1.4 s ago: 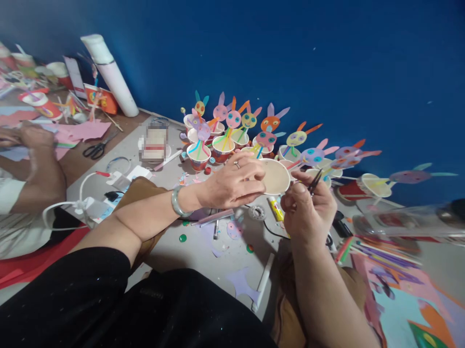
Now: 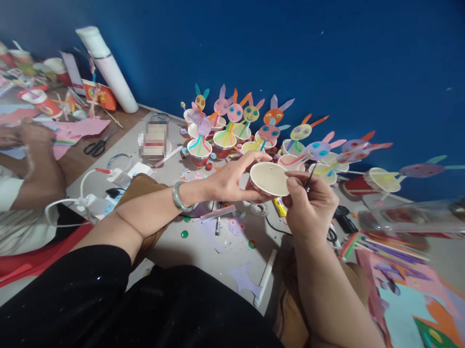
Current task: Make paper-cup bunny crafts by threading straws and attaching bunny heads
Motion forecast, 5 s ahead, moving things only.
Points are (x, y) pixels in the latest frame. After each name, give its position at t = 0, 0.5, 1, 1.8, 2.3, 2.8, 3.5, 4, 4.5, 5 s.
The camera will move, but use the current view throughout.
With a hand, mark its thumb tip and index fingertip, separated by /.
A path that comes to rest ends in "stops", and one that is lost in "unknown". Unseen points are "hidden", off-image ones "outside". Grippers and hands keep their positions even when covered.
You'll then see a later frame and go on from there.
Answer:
red printed paper cup: (268, 181) (271, 179) (270, 179) (258, 167) (259, 166) (259, 160) (274, 179) (275, 180) (274, 178) (273, 176)
small black thread snips: (309, 180) (307, 181) (307, 179) (281, 183) (266, 184) (263, 180) (301, 198) (308, 193) (305, 191) (309, 189)
left hand: (268, 201)/(273, 162) (265, 196)/(263, 182) (266, 195)/(260, 190) (259, 170)/(257, 169) (249, 170)/(253, 170) (249, 172)/(254, 168) (268, 198)/(281, 145) (269, 196)/(281, 148) (270, 194)/(278, 146) (268, 191)/(277, 146)

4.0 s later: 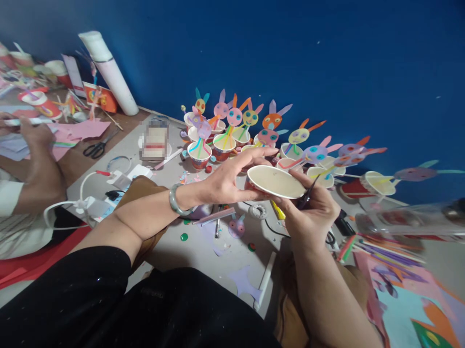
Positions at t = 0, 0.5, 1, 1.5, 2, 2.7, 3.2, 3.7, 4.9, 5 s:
red printed paper cup: (274, 184) (273, 181) (272, 180) (270, 179) (268, 180) (267, 179) (261, 168) (260, 167) (260, 163) (260, 163)
small black thread snips: (306, 196) (304, 194) (308, 192) (303, 188) (297, 188) (294, 189) (276, 186) (265, 184) (262, 182) (262, 181)
left hand: (269, 199)/(280, 152) (270, 197)/(277, 150) (267, 194)/(276, 151) (261, 190)/(273, 164) (261, 188)/(259, 184) (260, 187)/(256, 186) (258, 174)/(251, 172) (256, 173)/(251, 171) stops
right hand: (266, 194)/(286, 174) (267, 193)/(291, 168) (269, 191)/(293, 171) (267, 187)/(290, 171) (263, 187)/(285, 173) (262, 187)/(282, 173) (268, 187)/(268, 189) (262, 187)/(257, 198) (260, 184)/(257, 199) (260, 184)/(257, 199)

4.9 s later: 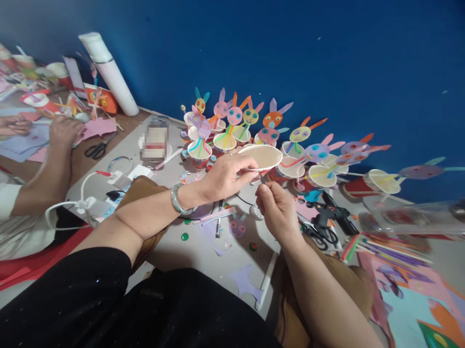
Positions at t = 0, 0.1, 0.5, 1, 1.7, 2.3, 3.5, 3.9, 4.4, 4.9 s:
small black thread snips: (262, 181) (262, 180) (262, 181) (261, 181) (260, 182) (260, 182) (276, 179) (279, 195) (276, 188) (282, 191)
left hand: (256, 171)/(252, 175) (255, 170)/(252, 173) (253, 170)/(252, 173) (252, 171)/(248, 177) (251, 173)/(249, 178) (249, 174)/(249, 177) (265, 180)/(259, 148) (263, 203)/(271, 152) (260, 200)/(269, 147) (263, 200)/(270, 146)
right hand: (260, 183)/(258, 198) (261, 183)/(258, 199) (260, 183)/(257, 199) (258, 183)/(258, 199) (255, 184)/(258, 197) (254, 182)/(258, 197) (272, 180)/(267, 193) (278, 191)/(269, 205) (268, 187)/(267, 194) (271, 188)/(270, 190)

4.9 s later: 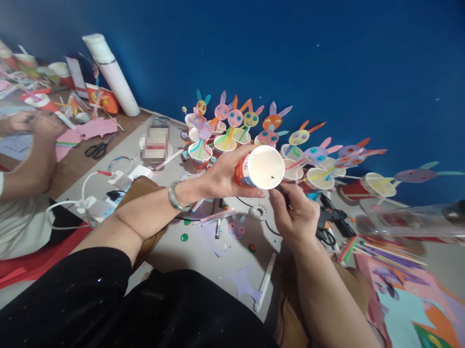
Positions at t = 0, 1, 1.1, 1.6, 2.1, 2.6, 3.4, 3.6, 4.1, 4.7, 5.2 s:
red printed paper cup: (261, 168) (260, 169) (260, 170) (264, 180) (261, 173) stops
small black thread snips: (282, 193) (281, 192) (280, 192) (285, 209) (285, 198) (286, 199) (284, 196) stops
right hand: (270, 190)/(270, 192) (270, 188)/(272, 187) (271, 188)/(272, 187) (280, 195)/(272, 214) (267, 190)/(266, 191) (270, 190)/(267, 192) (268, 190)/(266, 194) (271, 190)/(271, 188) (274, 191)/(265, 202) (267, 191)/(266, 196) (270, 191)/(266, 197)

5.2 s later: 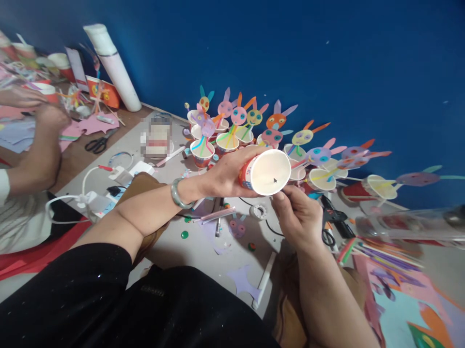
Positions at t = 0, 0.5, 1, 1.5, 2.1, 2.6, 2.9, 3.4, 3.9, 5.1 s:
red printed paper cup: (266, 173) (266, 174) (267, 173) (263, 160) (265, 173) (264, 180) (260, 182) (256, 186) (256, 184) (258, 180)
small black thread snips: (285, 193) (285, 196) (287, 195) (283, 191) (310, 190) (306, 189) (299, 190) (291, 191) (287, 197) (292, 182)
left hand: (267, 201)/(276, 151) (266, 202)/(275, 153) (266, 201)/(275, 152) (267, 194)/(273, 142) (275, 188)/(278, 173) (266, 204)/(273, 180) (267, 202)/(269, 178) (260, 144)/(259, 153) (260, 141)/(250, 157) (265, 169)/(257, 174)
right hand: (274, 190)/(269, 196) (274, 192)/(270, 200) (274, 190)/(270, 197) (272, 193)/(275, 203) (276, 192)/(295, 180) (282, 189)/(280, 186) (280, 186)/(278, 187) (273, 187)/(274, 188) (268, 190)/(271, 192) (282, 186)/(284, 185)

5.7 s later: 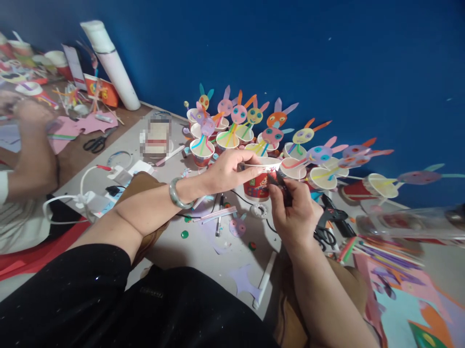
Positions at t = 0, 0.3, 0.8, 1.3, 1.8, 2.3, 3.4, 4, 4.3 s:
red printed paper cup: (259, 178) (259, 178) (257, 180) (255, 184) (254, 186) (254, 186) (254, 189) (252, 193) (252, 192)
small black thread snips: (280, 185) (281, 185) (279, 187) (278, 187) (279, 188) (279, 187) (280, 188) (282, 193) (283, 194)
left hand: (266, 169)/(260, 174) (266, 170)/(260, 176) (267, 171)/(262, 176) (266, 172)/(257, 176) (264, 172)/(256, 177) (265, 172)/(257, 177) (272, 176)/(259, 180) stops

